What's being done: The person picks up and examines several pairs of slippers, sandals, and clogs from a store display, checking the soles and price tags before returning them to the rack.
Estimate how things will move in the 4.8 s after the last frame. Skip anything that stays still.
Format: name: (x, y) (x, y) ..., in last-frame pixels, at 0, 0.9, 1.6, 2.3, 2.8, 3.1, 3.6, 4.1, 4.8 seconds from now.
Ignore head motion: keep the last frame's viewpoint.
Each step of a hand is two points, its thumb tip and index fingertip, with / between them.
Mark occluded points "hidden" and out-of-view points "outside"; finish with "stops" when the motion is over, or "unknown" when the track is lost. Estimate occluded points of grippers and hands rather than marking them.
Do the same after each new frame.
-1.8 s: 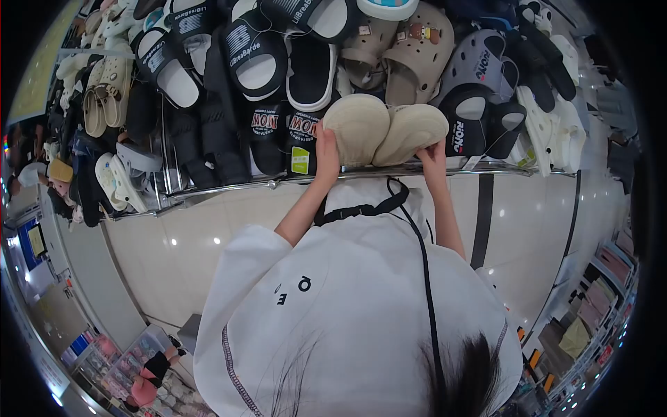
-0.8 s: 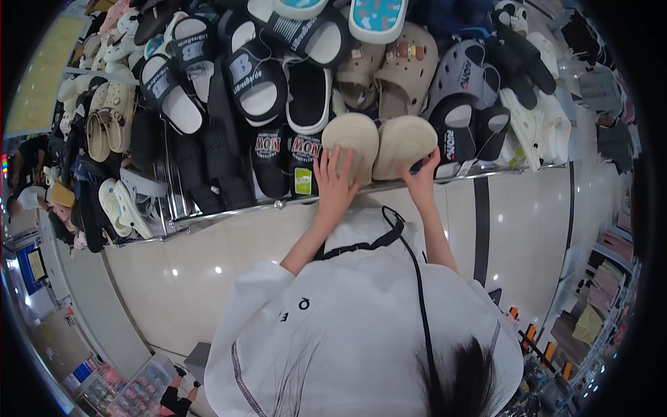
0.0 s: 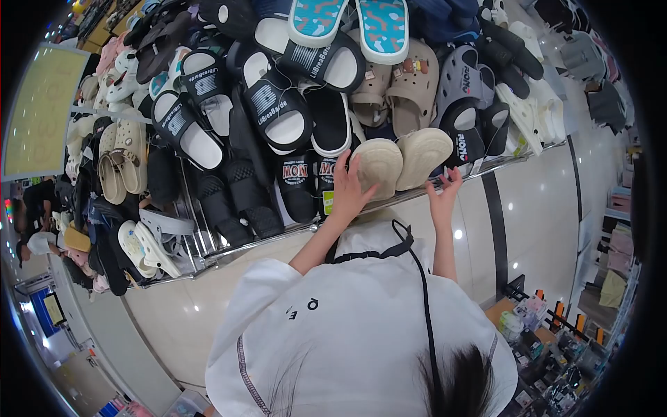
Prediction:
white and teal slide sandal: (318, 19) (322, 6) outside (357, 35) (398, 53) (397, 59) (366, 49) (327, 75) (326, 78)
white and teal slide sandal: (384, 28) (383, 17) (383, 6) (407, 31) (358, 9) (354, 13) (419, 62) (407, 59) (395, 49)
left hand: (376, 187)/(357, 157) (318, 15)/(286, 17) (317, 45)/(300, 29) (374, 85)/(341, 65) (396, 95)/(355, 59) (397, 100)/(350, 65) (385, 108)/(322, 64) (289, 84)/(339, 71) (330, 108)/(321, 94)
right hand: (428, 184)/(454, 168) (393, 25)/(394, 28) (397, 31)/(403, 14) (407, 56)/(416, 39) (422, 74)/(420, 63) (421, 75)/(419, 63) (422, 76)/(420, 66) (434, 70)/(416, 66) (441, 95)/(431, 50)

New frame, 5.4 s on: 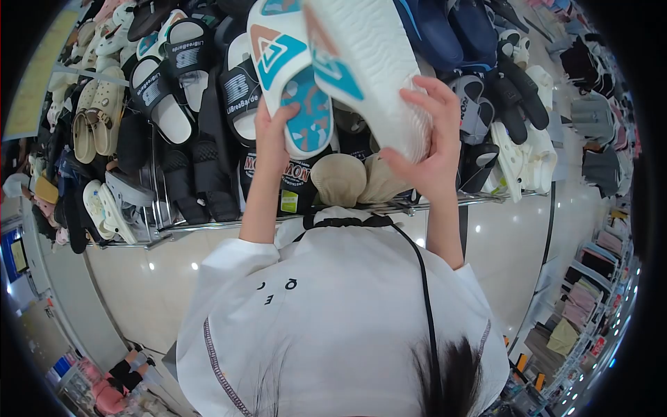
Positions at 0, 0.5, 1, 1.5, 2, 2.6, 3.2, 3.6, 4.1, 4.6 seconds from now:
white and teal slide sandal: (291, 75) (291, 41) (290, 30) (287, 31) (290, 37) stops
white and teal slide sandal: (370, 71) (393, 34) (386, 25) (382, 35) stops
left hand: (296, 107)/(289, 85) (271, 38)/(275, 35) (274, 16)/(276, 19) (257, 45)/(271, 45) (341, 111)/(346, 104) (354, 117)/(350, 115) (364, 121)/(366, 105) (352, 105)/(357, 99) (347, 106)/(353, 103) (348, 100)/(351, 97)
right hand: (385, 148)/(405, 95) (442, 46)/(409, 31) (418, 38)/(433, 34) (323, 86)/(337, 79) (360, 96)/(359, 93) (363, 108)/(366, 98) (376, 101)/(366, 97) (369, 106)/(360, 105) (367, 110)/(358, 108) (369, 114)/(358, 113)

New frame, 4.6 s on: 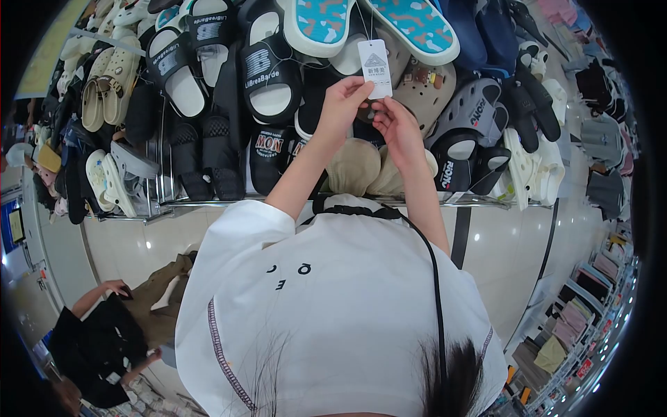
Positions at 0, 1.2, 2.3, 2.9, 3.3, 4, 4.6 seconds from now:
black RIONO slide with white insole: (455, 161) (455, 161) (436, 155) (440, 152) (440, 144) (444, 147) (448, 151)
black RIONO slide with white insole: (490, 169) (490, 169) (477, 165) (476, 163) (486, 152) (487, 161) (490, 167)
left hand: (371, 86)/(374, 83) (382, 155)/(375, 143) (439, 195)/(418, 166) (442, 189)/(422, 160) (444, 179)/(423, 152) (441, 162)/(431, 150) (453, 165)/(434, 151)
right hand: (390, 102)/(379, 100) (454, 226)/(449, 219) (465, 190)/(473, 181) (463, 191)/(474, 178) (480, 179)/(490, 169) (490, 177)/(486, 170) (494, 183)/(491, 180)

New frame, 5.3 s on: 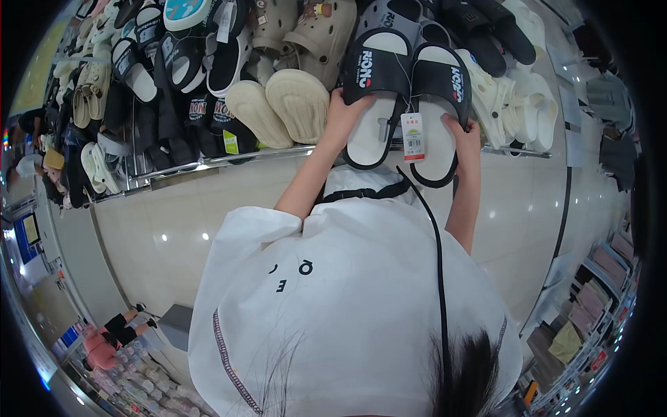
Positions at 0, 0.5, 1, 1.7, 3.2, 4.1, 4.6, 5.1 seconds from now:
black RIONO slide with white insole: (374, 94) (378, 94) (378, 81) (380, 78) (367, 74) (374, 81) (375, 84) (375, 86)
black RIONO slide with white insole: (437, 109) (443, 107) (448, 100) (433, 92) (429, 85) (420, 97) (427, 97) (427, 97)
left hand: (373, 98)/(352, 91) (374, 99)/(349, 89) (377, 96)/(347, 77) (376, 94)/(345, 74) (363, 110)/(366, 105) (369, 115)/(343, 83) (371, 121)/(346, 91) (375, 122)/(354, 98)
right hand: (445, 117)/(458, 120) (449, 116)/(461, 119) (450, 113)/(462, 115) (447, 105)/(446, 102) (441, 102)/(441, 99) (423, 120)/(434, 114) (376, 132)/(384, 121) (377, 129)/(387, 131)

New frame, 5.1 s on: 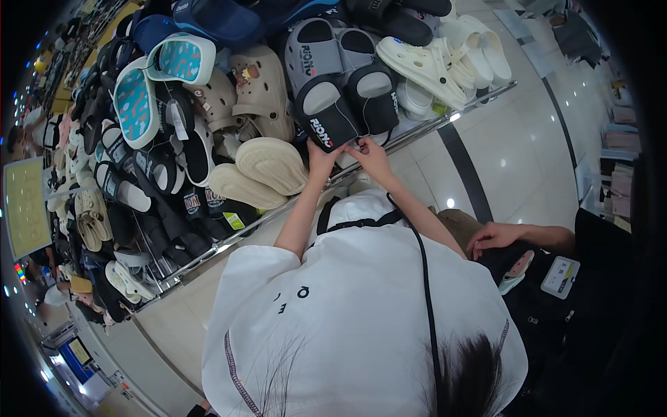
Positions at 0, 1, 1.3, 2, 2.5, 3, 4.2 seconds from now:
pair of white clogs with charms: (427, 69) (427, 69) (427, 69) (427, 69) (427, 69) (427, 69) (452, 65)
left hand: (344, 146)/(316, 133) (350, 154)/(348, 150) (359, 156)/(356, 149) (354, 161)/(349, 155) (342, 153)/(341, 154) (427, 106)/(399, 107) (463, 67)/(427, 71)
right hand: (348, 151)/(359, 148) (354, 152)/(362, 140) (365, 157)/(369, 144) (361, 162)/(366, 154) (445, 126)/(443, 125) (460, 68)/(458, 56) (471, 69)/(471, 70)

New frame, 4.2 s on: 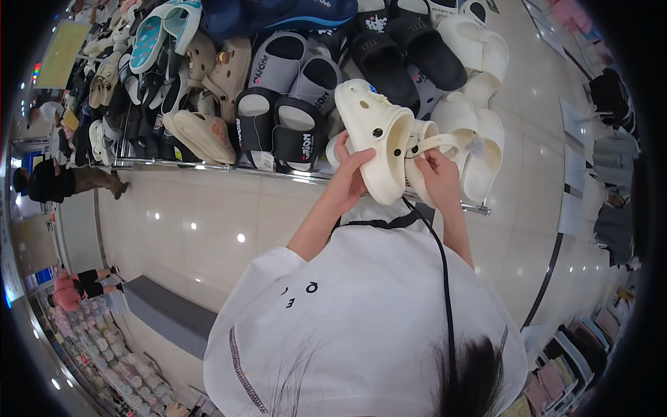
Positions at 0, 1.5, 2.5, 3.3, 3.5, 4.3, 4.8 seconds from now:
pair of white clogs with charms: (389, 143) (411, 118) (414, 130) (398, 136) (410, 134) (354, 143) (361, 133)
left hand: (371, 150)/(355, 133) (413, 209)/(425, 181) (358, 137)/(359, 128) (388, 178)/(383, 175) (366, 158)/(355, 154) (349, 147)/(363, 137) (361, 131)/(382, 128)

